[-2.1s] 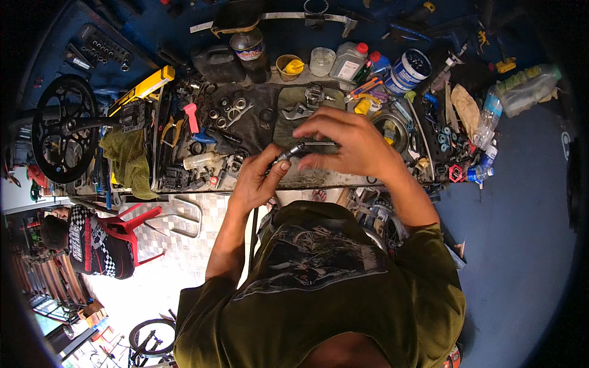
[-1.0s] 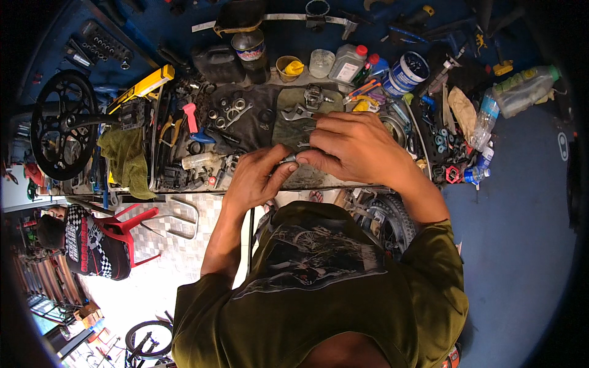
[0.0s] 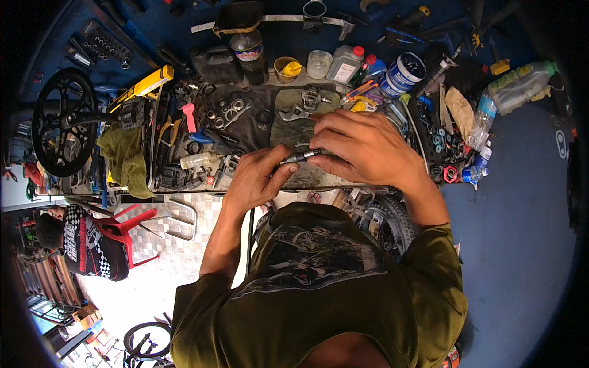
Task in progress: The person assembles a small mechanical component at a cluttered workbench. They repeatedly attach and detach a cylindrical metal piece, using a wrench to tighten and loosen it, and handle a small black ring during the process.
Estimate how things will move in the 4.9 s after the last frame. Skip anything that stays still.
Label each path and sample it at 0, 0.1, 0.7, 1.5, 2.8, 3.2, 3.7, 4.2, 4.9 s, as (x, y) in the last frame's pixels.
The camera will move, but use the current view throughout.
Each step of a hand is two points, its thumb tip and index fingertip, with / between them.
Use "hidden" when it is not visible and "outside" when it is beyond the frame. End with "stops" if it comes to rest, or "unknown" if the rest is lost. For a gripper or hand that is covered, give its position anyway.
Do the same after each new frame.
cylindrical metal pedal spindle: (302, 156) (302, 157) (303, 159) (305, 157) (308, 151) (308, 152) (294, 149) (287, 149) (286, 147)
left hand: (298, 167)/(287, 159) (298, 168)/(287, 160) (299, 171)/(288, 161) (298, 169)/(285, 162) (300, 162)/(290, 158) (300, 163)/(290, 159) (291, 158)/(286, 157) (280, 159)/(276, 163) (280, 156)/(275, 160)
right hand: (320, 159)/(322, 142) (320, 160)/(322, 144) (324, 161)/(321, 146) (326, 159)/(326, 143) (327, 153)/(329, 137) (328, 154)/(329, 137) (332, 134)/(329, 116) (322, 130)/(319, 125) (329, 125)/(321, 118)

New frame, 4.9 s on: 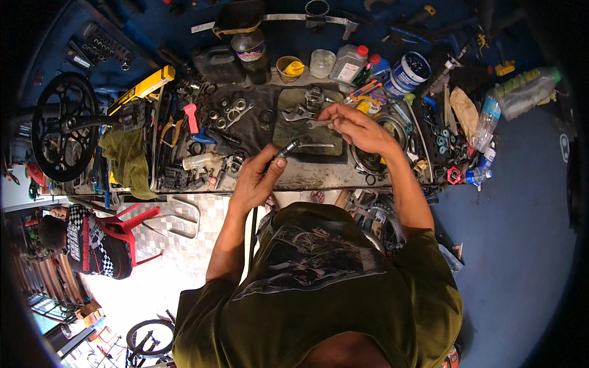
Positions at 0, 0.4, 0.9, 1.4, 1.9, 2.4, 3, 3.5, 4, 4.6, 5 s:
blue T-handle hex key: (255, 213) (256, 212) (256, 213) (256, 213) (254, 213) (254, 210) (254, 211) (254, 210) (255, 209) (267, 200) (254, 167)
cylindrical metal pedal spindle: (289, 149) (296, 147) (293, 148) (293, 149) (293, 148) (294, 147) (298, 149) (296, 151) (297, 150) (306, 143) (345, 124)
short thin steel wrench: (321, 123) (321, 134) (310, 143) (307, 145) (306, 144) (311, 141) (321, 142) (321, 146) (319, 144) (329, 134) hidden
left hand: (283, 159)/(278, 162) (287, 158)/(283, 157) (286, 160)/(283, 158) (285, 159)/(282, 157) (285, 158)/(279, 158) (286, 157)/(280, 157) (292, 159)/(284, 157) (293, 159)/(283, 157) (295, 158)/(283, 157) (312, 153)/(299, 145) (286, 125)/(278, 122)
right hand: (333, 126)/(324, 119) (324, 140)/(324, 135) (316, 145)/(319, 142) (313, 151)/(314, 145) (309, 151)/(313, 146) (317, 149)/(318, 143) (312, 153)/(311, 137) (315, 153)/(312, 138) (312, 152)/(316, 137) (318, 137)/(331, 131) (349, 125)/(356, 118)

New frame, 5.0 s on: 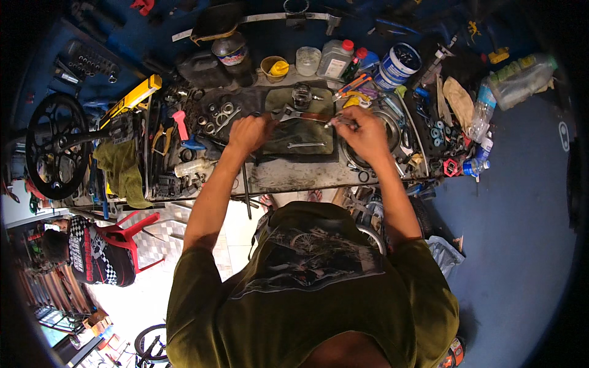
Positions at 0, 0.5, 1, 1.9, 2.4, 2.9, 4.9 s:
blue T-handle hex key: (244, 170) (245, 135) stops
cylindrical metal pedal spindle: (332, 122) (302, 135) (291, 142) (282, 150) (284, 154) (280, 147) (282, 145)
adjustable wrench with orange handle: (306, 115) (306, 115) (306, 115) (306, 115) (306, 115) (296, 114) (298, 137)
silver combination wrench: (306, 144) (306, 144) (306, 144) (293, 149) (288, 147) (300, 145) (304, 145)
left hand: (274, 127)/(266, 124) (298, 144)/(296, 126) (281, 147)/(282, 137) (279, 151)/(284, 138) (282, 152)/(284, 154) (279, 151)/(284, 155) (280, 150)/(282, 151)
right hand: (337, 123)/(343, 116) (300, 136)/(306, 126) (306, 138)/(301, 140) (296, 151)/(293, 149) (292, 154)/(294, 151) (309, 124)/(309, 119) (298, 135)/(303, 133)

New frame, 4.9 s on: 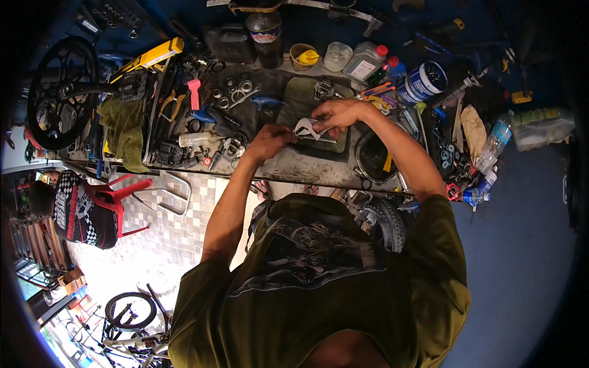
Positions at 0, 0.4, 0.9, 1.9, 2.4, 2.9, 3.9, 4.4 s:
cylindrical metal pedal spindle: (294, 134) (295, 135) (297, 136) (296, 136) (296, 134) (292, 130) (308, 110) (325, 121)
adjustable wrench with orange handle: (315, 130) (311, 129) (313, 132) (312, 134) (311, 133) (326, 113) (361, 116) (361, 116)
left hand: (291, 139)/(292, 140) (290, 138)/(291, 140) (292, 140)/(292, 141) (292, 140)/(294, 140) (293, 138)/(291, 138) (292, 132)/(290, 123) (308, 118)/(302, 118) (317, 123)/(318, 110)
right hand: (313, 127)/(317, 126) (312, 133)/(313, 121) (309, 135)/(324, 135) (307, 136)/(319, 138) (307, 136)/(318, 138) (324, 118)/(325, 117) (334, 105)/(329, 113) (333, 128)/(336, 121)

